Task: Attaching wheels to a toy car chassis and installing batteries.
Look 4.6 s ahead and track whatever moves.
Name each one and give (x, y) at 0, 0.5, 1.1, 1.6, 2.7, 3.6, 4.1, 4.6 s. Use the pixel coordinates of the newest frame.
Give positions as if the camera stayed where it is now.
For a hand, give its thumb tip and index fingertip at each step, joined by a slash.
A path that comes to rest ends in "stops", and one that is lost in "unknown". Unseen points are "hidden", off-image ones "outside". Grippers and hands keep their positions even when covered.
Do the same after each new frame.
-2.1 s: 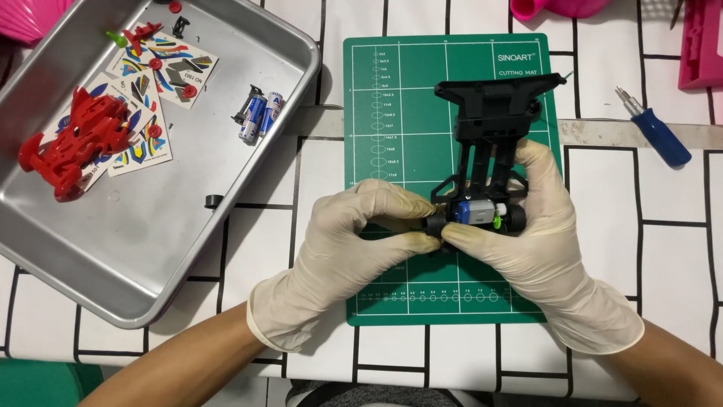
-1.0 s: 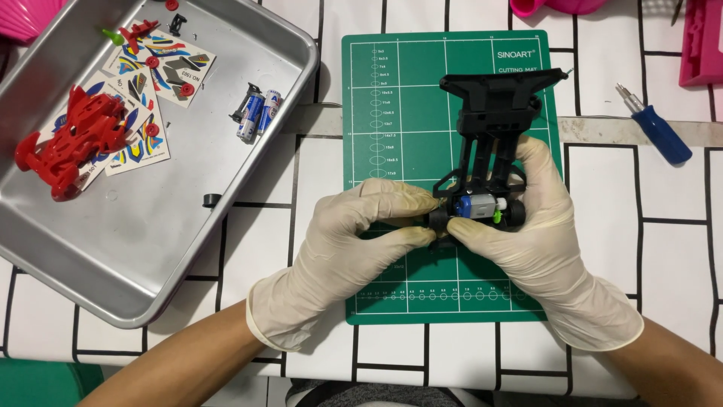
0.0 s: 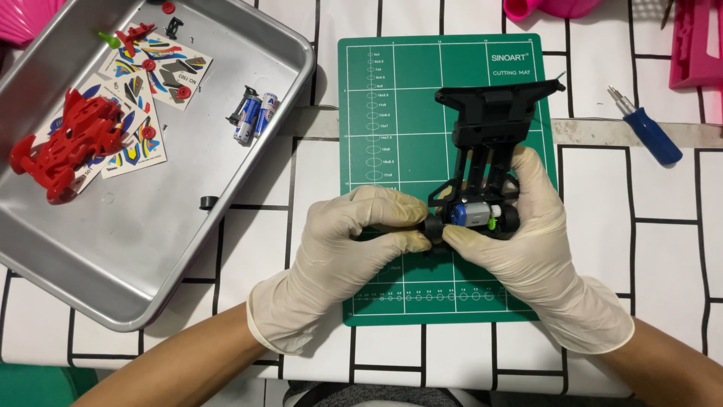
black toy car chassis with motor: (483, 165) (476, 171) (474, 172) (480, 159) (454, 162) (424, 193) (425, 199) (426, 201)
small black wheel: (433, 227) (429, 232) (429, 231) (430, 221) (410, 217) (390, 242) (390, 250) (389, 252)
left hand: (427, 247)/(416, 221) (426, 253)/(414, 227) (427, 255)/(415, 229) (432, 247)/(423, 204) (418, 229)/(424, 185) (402, 205)/(414, 183) (405, 207)/(417, 185) (406, 209)/(420, 184)
right hand: (441, 227)/(473, 148) (433, 231)/(463, 159) (427, 232)/(461, 165) (442, 221)/(470, 159) (484, 235)/(470, 139) (464, 220)/(449, 161) (447, 239)/(467, 203) (433, 231)/(459, 202)

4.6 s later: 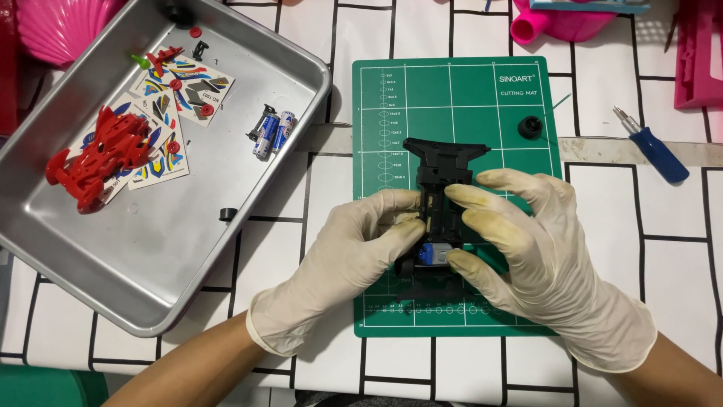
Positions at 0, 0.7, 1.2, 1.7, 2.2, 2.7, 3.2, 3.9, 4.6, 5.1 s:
black toy car chassis with motor: (441, 218) (440, 217) (442, 211) (446, 196) (443, 195) (446, 200) stops
black wheel with metal axle: (530, 127) (530, 127) (530, 127) (530, 127) (530, 127) (530, 127) (535, 128) (525, 161) (529, 168) (534, 168)
small black wheel: (403, 267) (404, 265) (406, 259) (408, 247) (409, 236) stops
left hand: (421, 226)/(434, 201) (420, 223)/(434, 199) (416, 221)/(429, 191) (419, 222)/(418, 173) (427, 251)/(423, 169) (425, 253)/(417, 172) (429, 260)/(421, 176) stops
right hand: (447, 247)/(473, 220) (458, 236)/(481, 216) (487, 208)/(488, 202) (472, 224)/(473, 198) (470, 215)/(470, 197) (527, 173)/(525, 168) (527, 142)/(555, 104) (534, 165)/(517, 151) (542, 173)/(517, 159) (526, 169)/(523, 153)

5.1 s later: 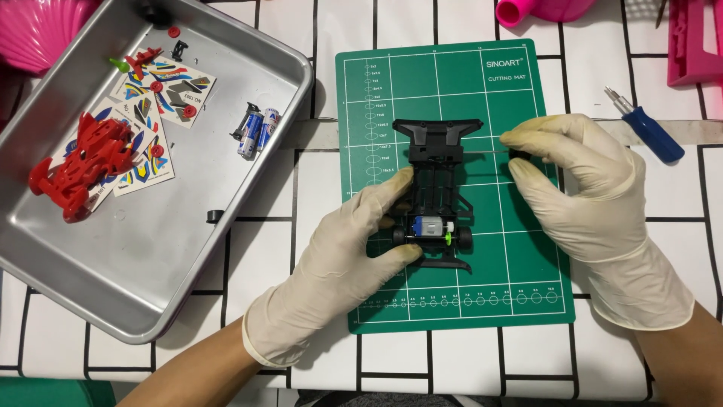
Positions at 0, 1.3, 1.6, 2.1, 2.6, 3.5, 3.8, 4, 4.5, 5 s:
black toy car chassis with motor: (434, 193) (437, 195) (438, 196) (440, 196) (439, 197) (442, 199) (446, 200) (457, 204) (468, 211) (474, 215)
black wheel with metal axle: (519, 154) (492, 154) (488, 154) (487, 155) (487, 155) (483, 160) (486, 162) (498, 168) (511, 168) (515, 175)
small black wheel: (399, 236) (399, 237) (400, 237) (401, 239) (402, 239) (402, 241) (410, 241) (419, 246) (432, 251) (437, 259)
left hand: (413, 254)/(408, 170) (415, 254)/(412, 173) (416, 254)/(413, 172) (415, 253)/(414, 174) (416, 256)/(413, 174) (418, 257)/(417, 179) (421, 260)/(420, 179) (431, 267)/(430, 183) (444, 277)/(443, 192) (448, 284)/(446, 195)
right hand: (512, 155)/(507, 139) (489, 167)/(494, 138) (485, 169)/(491, 140) (485, 168)/(490, 140) (483, 168)/(490, 143) (485, 167)/(507, 145) (500, 156)/(525, 102) (513, 149)/(498, 100) (490, 167)/(486, 132) (471, 177)/(492, 137)

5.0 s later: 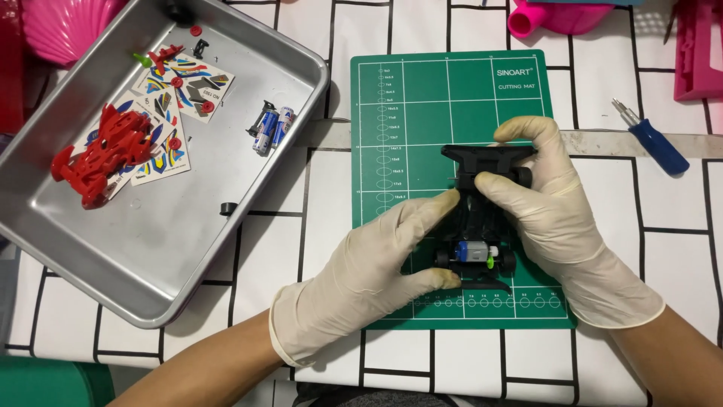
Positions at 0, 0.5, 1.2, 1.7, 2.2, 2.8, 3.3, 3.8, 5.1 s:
black toy car chassis with motor: (480, 216) (481, 215) (481, 217) (481, 216) (478, 214) (473, 191) (477, 200) stops
black wheel with metal axle: (522, 177) (523, 174) (523, 175) (522, 173) (520, 171) (514, 151) (521, 159) stops
small black wheel: (228, 208) (228, 208) (217, 189) (208, 172) (249, 193) (426, 145) (436, 163) stops
small black wheel: (443, 257) (443, 258) (443, 261) (442, 260) (440, 257) (436, 233) (439, 243) stops
left hand: (452, 282)/(454, 195) (207, 205)/(228, 202) (229, 204)/(215, 197) (211, 191)/(211, 162) (266, 217)/(247, 190) (433, 156)/(436, 132) (439, 177)/(438, 148) stops
right hand: (479, 179)/(501, 141) (484, 178)/(504, 138) (486, 177)/(502, 139) (498, 161)/(502, 137) (489, 168)/(500, 135) (475, 156)/(496, 112) (479, 167)/(502, 124) (472, 169)/(498, 127) (473, 171)/(496, 130)

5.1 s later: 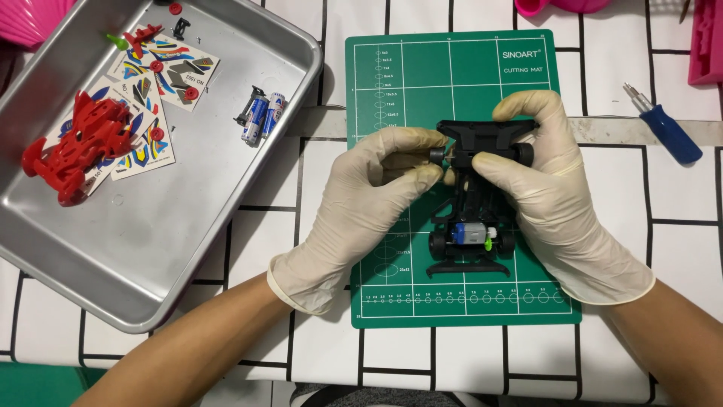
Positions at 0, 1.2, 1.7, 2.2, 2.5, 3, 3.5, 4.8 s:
small black wheel: (436, 156) (438, 162) (438, 163) (437, 164) (438, 168) (439, 162) (437, 170) (435, 172)
small black wheel: (436, 242) (440, 245) (442, 246) (441, 248) (441, 249) (441, 250) (441, 249) (441, 256)
left hand: (441, 171)/(442, 141) (440, 176)/(438, 149) (442, 176)/(439, 150) (443, 177)/(439, 154) (441, 181)/(439, 158) (444, 177)/(440, 151) (441, 185)/(434, 161) (442, 185)/(435, 165)
right hand: (475, 161)/(501, 117) (477, 162)/(503, 119) (478, 162)/(501, 123) (477, 164)/(502, 128) (478, 166)/(502, 127) (478, 166)/(502, 129) (478, 167)/(502, 130) (474, 169)/(500, 140)

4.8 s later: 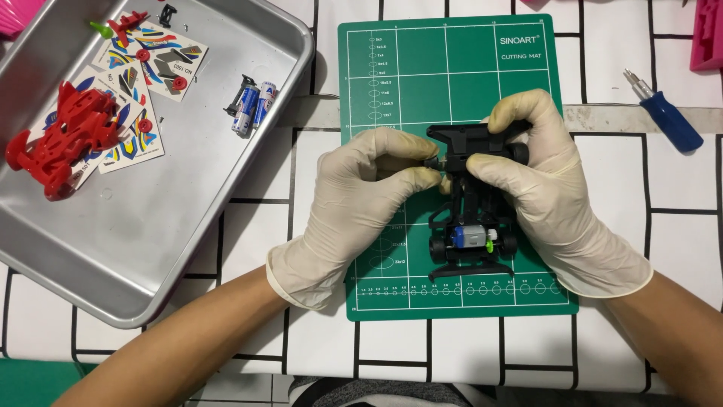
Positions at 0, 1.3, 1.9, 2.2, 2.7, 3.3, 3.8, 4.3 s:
black toy car chassis with motor: (476, 199) (473, 198) (473, 201) (475, 196) (471, 199) (470, 207) (468, 200) (459, 189)
small black wheel: (432, 163) (432, 163) (434, 158) (436, 155) (432, 162) (431, 169) (435, 156) (422, 146)
small black wheel: (437, 249) (435, 246) (435, 249) (436, 244) (433, 246) (432, 253) (426, 246) (416, 236)
left hand: (438, 177)/(431, 156) (436, 176)/(425, 157) (440, 166)/(434, 156) (434, 159)/(433, 153) (432, 175)/(426, 151) (431, 178)/(431, 164) (434, 166)/(432, 154) (422, 156)/(415, 132)
right hand: (471, 160)/(498, 130) (475, 163)/(499, 128) (473, 162)/(500, 132) (476, 157)/(500, 128) (474, 163)/(497, 134) (469, 172)/(493, 143) (472, 160)/(486, 105) (511, 131)/(479, 100)

